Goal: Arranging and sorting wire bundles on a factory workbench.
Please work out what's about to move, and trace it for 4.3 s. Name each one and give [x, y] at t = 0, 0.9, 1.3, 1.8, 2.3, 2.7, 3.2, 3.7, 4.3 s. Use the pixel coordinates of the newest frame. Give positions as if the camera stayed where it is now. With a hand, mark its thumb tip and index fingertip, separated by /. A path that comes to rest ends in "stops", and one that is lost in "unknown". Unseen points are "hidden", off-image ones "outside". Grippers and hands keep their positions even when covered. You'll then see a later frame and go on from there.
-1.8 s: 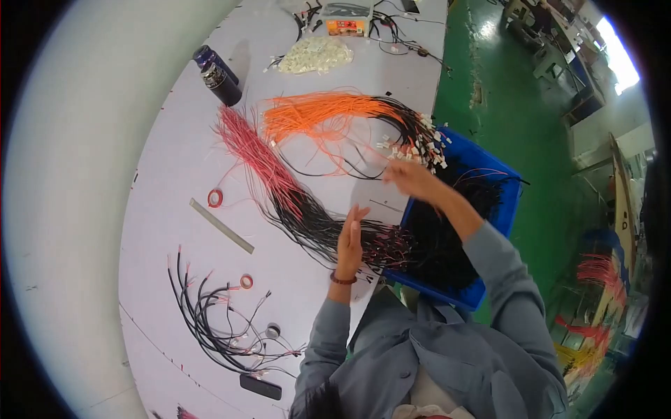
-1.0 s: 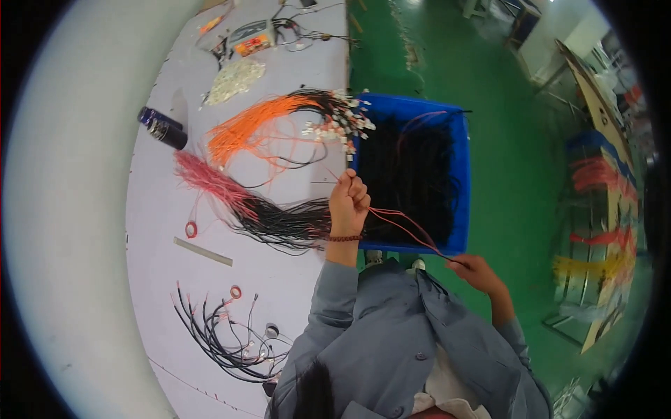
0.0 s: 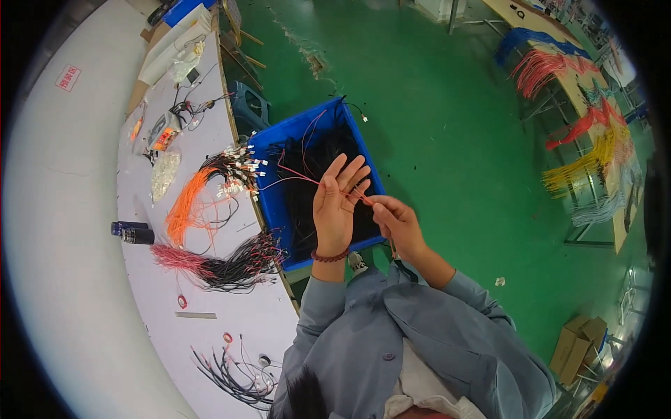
orange and red wire bunch: [359, 197] [406, 199] [409, 203] [400, 234] [381, 217] [362, 215] [365, 214] [338, 221] [328, 222]
red wire pair with black sheath: [309, 128] [309, 128] [309, 128] [307, 137] [318, 129] [295, 131] [288, 137] [184, 264] hidden
left hand: [327, 178]/[345, 157] [407, 224]/[409, 229] [393, 241]/[389, 229] [310, 170]/[309, 169] [315, 151]/[314, 151] [298, 150]/[295, 149] [285, 144]/[284, 144] [165, 258]/[164, 248] [274, 225]/[266, 212]
right hand: [378, 206]/[367, 205] [405, 165]/[385, 165] [414, 175]/[404, 188] [407, 214]/[399, 220] [382, 209]/[377, 216] [361, 206]/[356, 214] [364, 204]/[359, 212] [316, 196]/[319, 196] [299, 198]/[303, 202]

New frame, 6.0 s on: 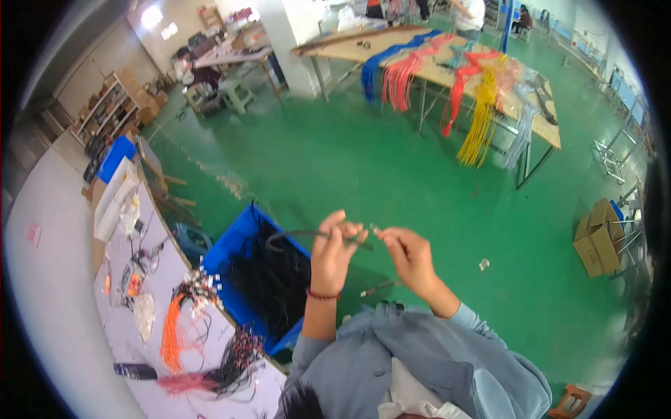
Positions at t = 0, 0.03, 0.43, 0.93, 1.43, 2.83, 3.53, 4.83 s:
orange and red wire bunch: [396, 257] [396, 256] [376, 261] [374, 266] [379, 268] [373, 263] [373, 263] [347, 261]
black sleeve tube: [304, 233] [302, 232] [301, 239] [292, 244] [293, 245] [311, 242] [317, 239] [281, 243]
left hand: [338, 233]/[344, 217] [331, 229]/[340, 214] [299, 232]/[311, 220] [295, 238]/[308, 226] [300, 241]/[313, 228] [333, 241]/[339, 234] [344, 245]/[348, 238] [303, 243]/[312, 240]
right hand: [383, 240]/[381, 233] [384, 241]/[382, 234] [369, 259]/[365, 251] [367, 264]/[364, 257] [371, 268]/[369, 263] [372, 262]/[366, 256] [366, 262]/[365, 250] [359, 270]/[352, 273]

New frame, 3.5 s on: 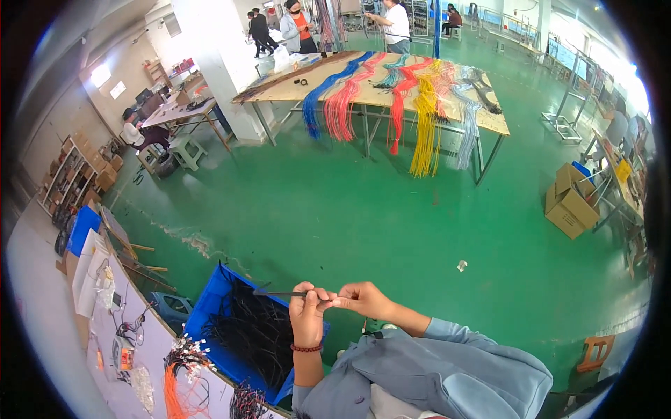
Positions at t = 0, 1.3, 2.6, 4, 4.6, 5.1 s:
orange and red wire bunch: [344, 302] [318, 306] [322, 313] [355, 317] [321, 393] outside
black sleeve tube: [283, 293] [252, 302] [270, 302] [280, 320] outside outside
left hand: [310, 293]/[313, 286] [272, 299]/[280, 295] [289, 302]/[300, 300] [311, 315]/[329, 311] [285, 418]/[297, 404] outside
right hand: [336, 303]/[333, 292] [331, 312]/[326, 316] [321, 313]/[316, 314] [340, 307]/[350, 316] [316, 381]/[324, 388] outside

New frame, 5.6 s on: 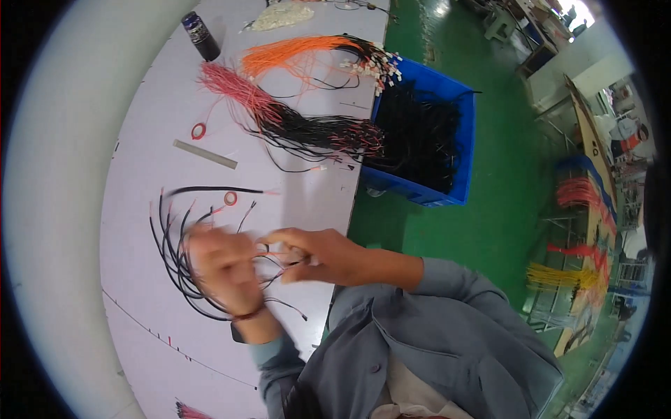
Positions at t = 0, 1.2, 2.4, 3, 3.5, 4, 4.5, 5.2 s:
black sleeve tube: [180, 191] hidden [194, 200] [194, 200] [194, 200] hidden hidden hidden
orange and red wire bunch: hidden [346, 76] [366, 128] [362, 121] [327, 114] [409, 110] [470, 147] [501, 165]
left hand: [202, 245]/[213, 250] [268, 194]/[269, 196] [362, 125]/[366, 124] [339, 112]/[345, 112] [263, 85]/[269, 86] [402, 100]/[410, 107] [464, 159]/[466, 162] [420, 146]/[420, 146]
right hand: [291, 272]/[276, 246] [355, 83]/[352, 83] [378, 128]/[378, 130] [386, 126]/[378, 124] [415, 157]/[407, 156] [441, 124]/[430, 117] [470, 142]/[458, 138] [505, 156]/[498, 152]

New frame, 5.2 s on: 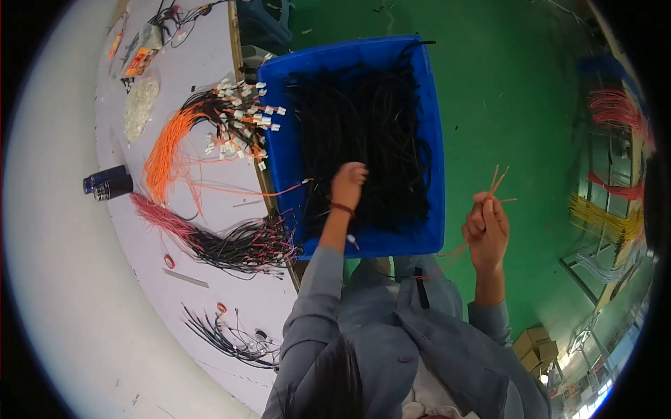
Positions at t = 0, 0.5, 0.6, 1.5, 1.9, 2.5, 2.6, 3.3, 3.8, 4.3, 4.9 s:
orange and red wire bunch: [477, 228] [456, 225] [449, 224] [391, 337] [376, 370] [378, 391] [379, 392] [399, 388] [373, 383] [371, 368] [399, 312]
black sleeve tube: hidden [354, 146] [347, 147] [367, 278] [267, 314] [268, 335] [263, 335] [262, 337] [287, 323] [251, 340] [321, 267]
left hand: [368, 174]/[371, 169] [351, 168]/[354, 162] [349, 185]/[359, 177] [378, 329]/[386, 317] [275, 315]/[289, 317] [281, 335]/[289, 343] [283, 337]/[293, 345] [295, 344]/[310, 351] [297, 321]/[307, 326] [294, 353]/[306, 352] [395, 309]/[392, 304]
right hand: [491, 203]/[475, 199] [459, 218]/[442, 216] [452, 220]/[436, 215] [386, 342]/[385, 327] [374, 373]/[373, 362] [373, 386]/[371, 391] [376, 386]/[374, 391] [380, 379]/[381, 381] [371, 373]/[371, 383] [376, 381]/[378, 355] [433, 297]/[412, 250]

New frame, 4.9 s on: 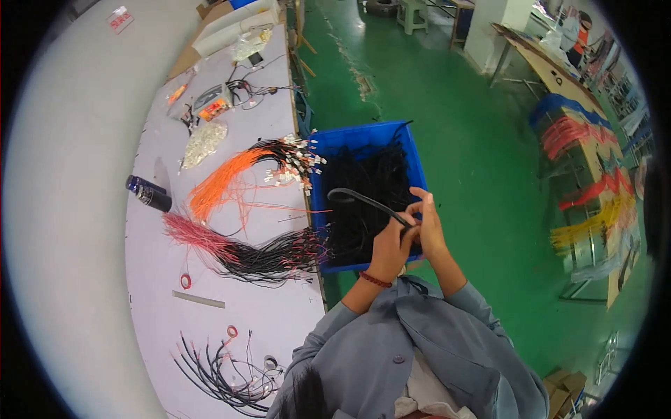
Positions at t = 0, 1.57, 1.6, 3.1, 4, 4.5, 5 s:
orange and red wire bunch: [416, 233] [402, 239] [405, 238] [384, 229] [386, 232] [353, 254] [307, 275]
black sleeve tube: [365, 199] [347, 199] [348, 197] [322, 202] [308, 213] [261, 237] [221, 278]
left hand: [413, 227]/[410, 223] [382, 212]/[393, 210] [383, 210]/[394, 209] [350, 203]/[368, 212] [355, 217]/[372, 224] [314, 244]/[336, 248] [265, 282]/[288, 282]
right hand: [430, 194]/[413, 191] [410, 223]/[398, 210] [411, 220]/[401, 205] [401, 239]/[389, 238] [397, 234]/[384, 224] [371, 254]/[352, 240] [327, 272]/[315, 262]

